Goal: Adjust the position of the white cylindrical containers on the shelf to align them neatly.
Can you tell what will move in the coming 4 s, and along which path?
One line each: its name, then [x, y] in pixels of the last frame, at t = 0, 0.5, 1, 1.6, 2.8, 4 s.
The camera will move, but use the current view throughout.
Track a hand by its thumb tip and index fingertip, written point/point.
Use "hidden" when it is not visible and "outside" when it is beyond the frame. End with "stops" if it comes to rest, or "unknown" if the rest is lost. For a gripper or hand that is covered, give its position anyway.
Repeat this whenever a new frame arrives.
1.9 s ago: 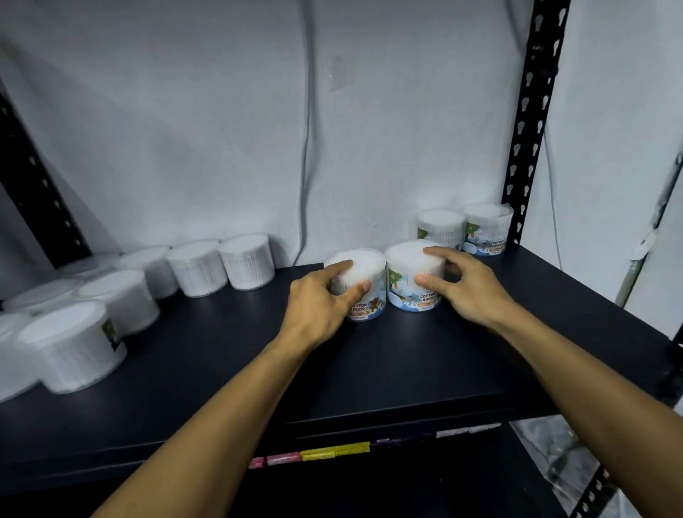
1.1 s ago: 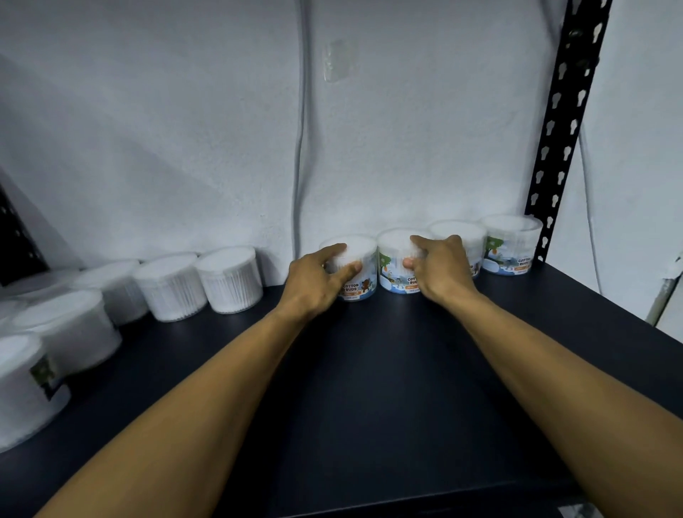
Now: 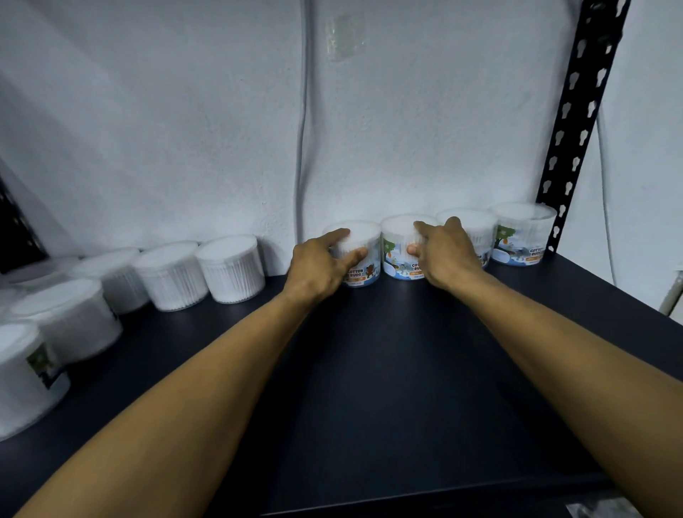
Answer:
white cotton bud tub: [172, 276] [172, 276] [172, 275] [172, 289] [202, 445] [220, 424]
white cotton bud tub: [232, 268] [232, 268] [225, 271] [240, 282] [347, 405] [348, 392]
left hand: [365, 250]/[344, 231] [318, 250]/[304, 229] [179, 279]/[164, 249] [171, 289]/[176, 266] [199, 440]/[190, 298] [258, 427]/[209, 301]
right hand: [421, 249]/[415, 228] [414, 253]/[406, 212] [215, 272]/[220, 236] [217, 288]/[223, 260] [326, 462]/[316, 310] [292, 418]/[317, 300]

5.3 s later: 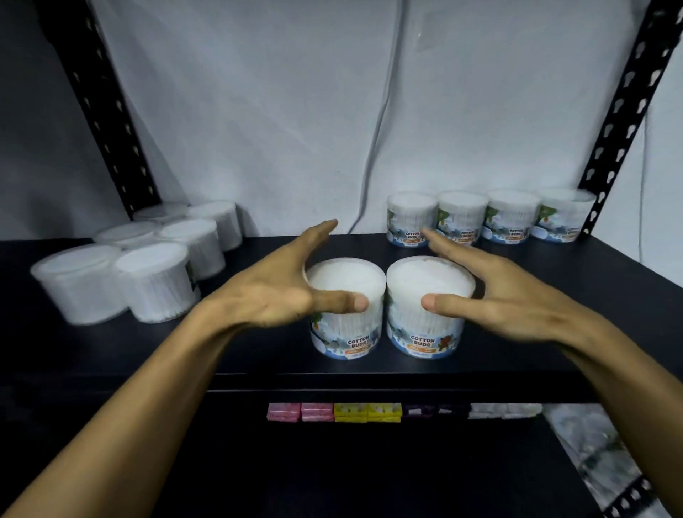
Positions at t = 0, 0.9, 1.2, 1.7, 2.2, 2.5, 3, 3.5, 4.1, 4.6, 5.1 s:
white cotton bud tub: [346, 308] [351, 309] [351, 308] [368, 300] [472, 273] [521, 256] [542, 241] stops
white cotton bud tub: [428, 307] [436, 309] [436, 308] [448, 300] [548, 275] [589, 258] [602, 240] stops
left hand: [368, 310]/[341, 222] [371, 312]/[324, 239] [374, 326]/[327, 251] [387, 323]/[354, 264] [499, 285]/[458, 240] [549, 264]/[506, 225] [574, 248]/[528, 213] [575, 244]/[530, 211] [573, 244]/[531, 210] [568, 226]/[518, 190] [363, 226]/[349, 184]
right hand: [420, 302]/[419, 226] [455, 316]/[451, 249] [446, 324]/[468, 243] [442, 324]/[461, 267] [545, 294]/[561, 246] [588, 274]/[601, 230] [606, 251]/[614, 214] [608, 247]/[614, 211] [610, 250]/[631, 195] [625, 245]/[657, 189] [443, 238]/[438, 212]

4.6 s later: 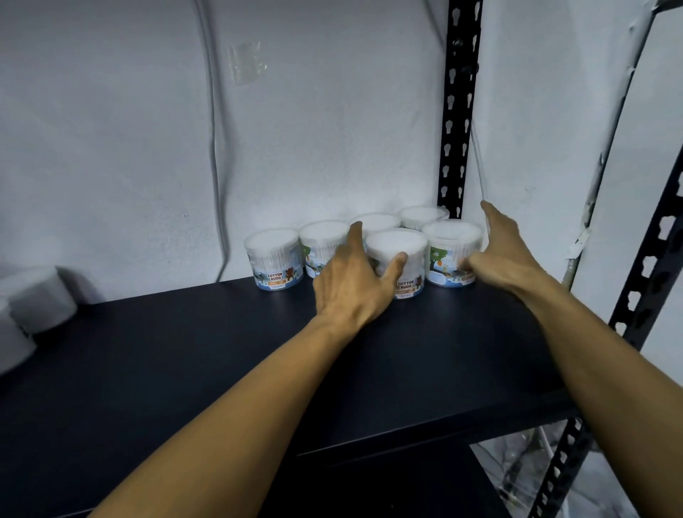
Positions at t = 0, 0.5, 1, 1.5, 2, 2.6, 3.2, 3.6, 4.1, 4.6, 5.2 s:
white cotton bud tub: outside outside outside outside outside [44, 412] [51, 407] [48, 406] [63, 402] [40, 411] [49, 408]
white cotton bud tub: outside outside outside outside [167, 364] [226, 358] [232, 359] [242, 355] stops
left hand: [403, 253]/[356, 218] [146, 292]/[126, 241] outside outside [34, 390]/[26, 345] [55, 418]/[89, 354] [96, 393]/[75, 349] [65, 423]/[89, 359] [107, 386]/[66, 304] [62, 415]/[88, 303] [58, 413]/[84, 306]
right hand: [467, 261]/[485, 202] [259, 289]/[252, 259] outside outside [61, 415]/[82, 341] [108, 406]/[194, 351] [179, 399]/[182, 318] [157, 403]/[218, 316] [189, 396]/[203, 306] [170, 404]/[212, 310] [175, 394]/[206, 304]

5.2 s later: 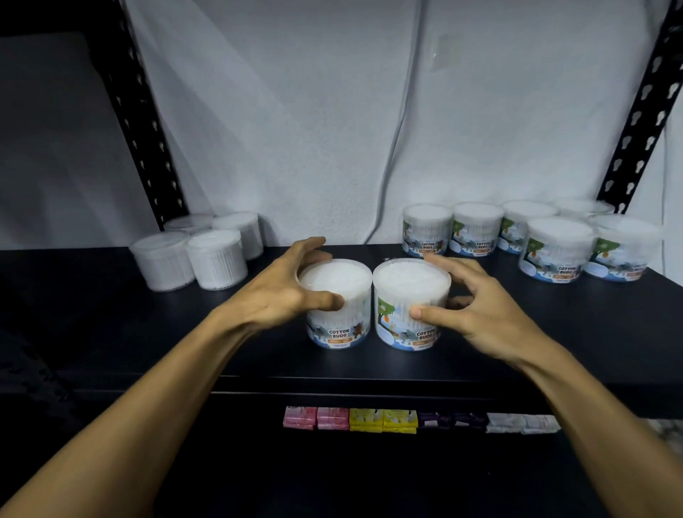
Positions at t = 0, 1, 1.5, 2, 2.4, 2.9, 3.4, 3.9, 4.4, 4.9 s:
white cotton bud tub: [336, 303] [336, 301] [336, 301] [337, 302] [369, 289] [428, 262] [438, 253] stops
white cotton bud tub: [411, 304] [411, 304] [410, 302] [409, 302] [432, 289] [477, 265] [482, 257] stops
left hand: [345, 307]/[328, 242] [347, 303]/[316, 246] [350, 303]/[318, 249] [343, 305]/[328, 272] [378, 290]/[359, 262] [443, 257]/[419, 237] [454, 246]/[430, 228] [457, 243]/[431, 226] [458, 245]/[431, 228] [456, 241]/[417, 213]
right hand: [413, 313]/[421, 254] [406, 314]/[417, 254] [408, 312]/[414, 255] [401, 320]/[422, 268] [434, 304]/[447, 260] [485, 273]/[499, 237] [498, 256]/[510, 226] [503, 251]/[512, 226] [502, 254]/[510, 229] [512, 257]/[518, 216]

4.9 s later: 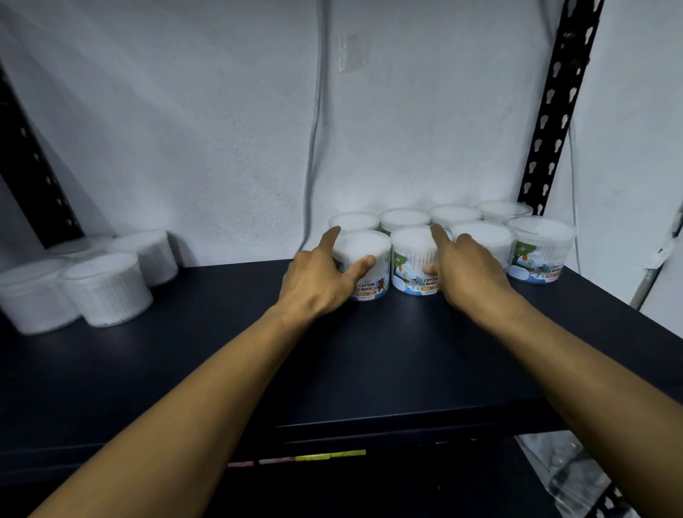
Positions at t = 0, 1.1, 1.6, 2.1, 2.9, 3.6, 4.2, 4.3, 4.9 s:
white cotton bud tub: [34, 295] [39, 294] [54, 305] [160, 331] [211, 355] [215, 351] [218, 353] [221, 354] [215, 357]
white cotton bud tub: [107, 288] [98, 289] [117, 299] [244, 327] [311, 337] [310, 337] [315, 337] stops
left hand: [372, 254]/[335, 224] [48, 292]/[52, 262] [54, 303]/[56, 289] [183, 329]/[167, 297] [217, 359]/[208, 278] [207, 362]/[219, 258] [234, 347]/[196, 264] [227, 354]/[203, 264] [222, 357]/[188, 265]
right hand: [434, 267]/[437, 223] [78, 295]/[82, 254] [76, 305]/[99, 270] [225, 342]/[217, 298] [314, 352]/[311, 279] [292, 345]/[290, 259] [282, 351]/[315, 260] [294, 352]/[315, 262] [298, 357]/[334, 262]

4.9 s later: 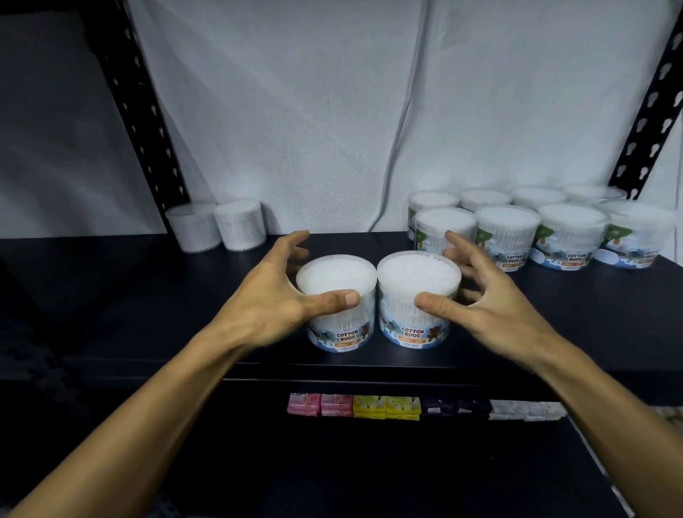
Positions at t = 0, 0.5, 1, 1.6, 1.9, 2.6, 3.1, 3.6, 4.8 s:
white cotton bud tub: [338, 302] [340, 302] [342, 302] [344, 302] [348, 300] [476, 288] [596, 277] [622, 268] [627, 266]
white cotton bud tub: [416, 299] [420, 300] [421, 300] [421, 300] [424, 299] [558, 290] [671, 280] outside outside
left hand: [356, 299]/[312, 226] [351, 308]/[321, 231] [351, 304]/[325, 235] [342, 319]/[329, 267] [348, 315]/[336, 267] [483, 299]/[460, 252] [615, 283]/[573, 239] [644, 272]/[598, 230] [659, 267]/[603, 223]
right hand: [420, 305]/[440, 230] [425, 310]/[451, 226] [422, 310]/[432, 242] [430, 320]/[431, 266] [432, 318]/[436, 266] [573, 310]/[565, 258] outside outside outside

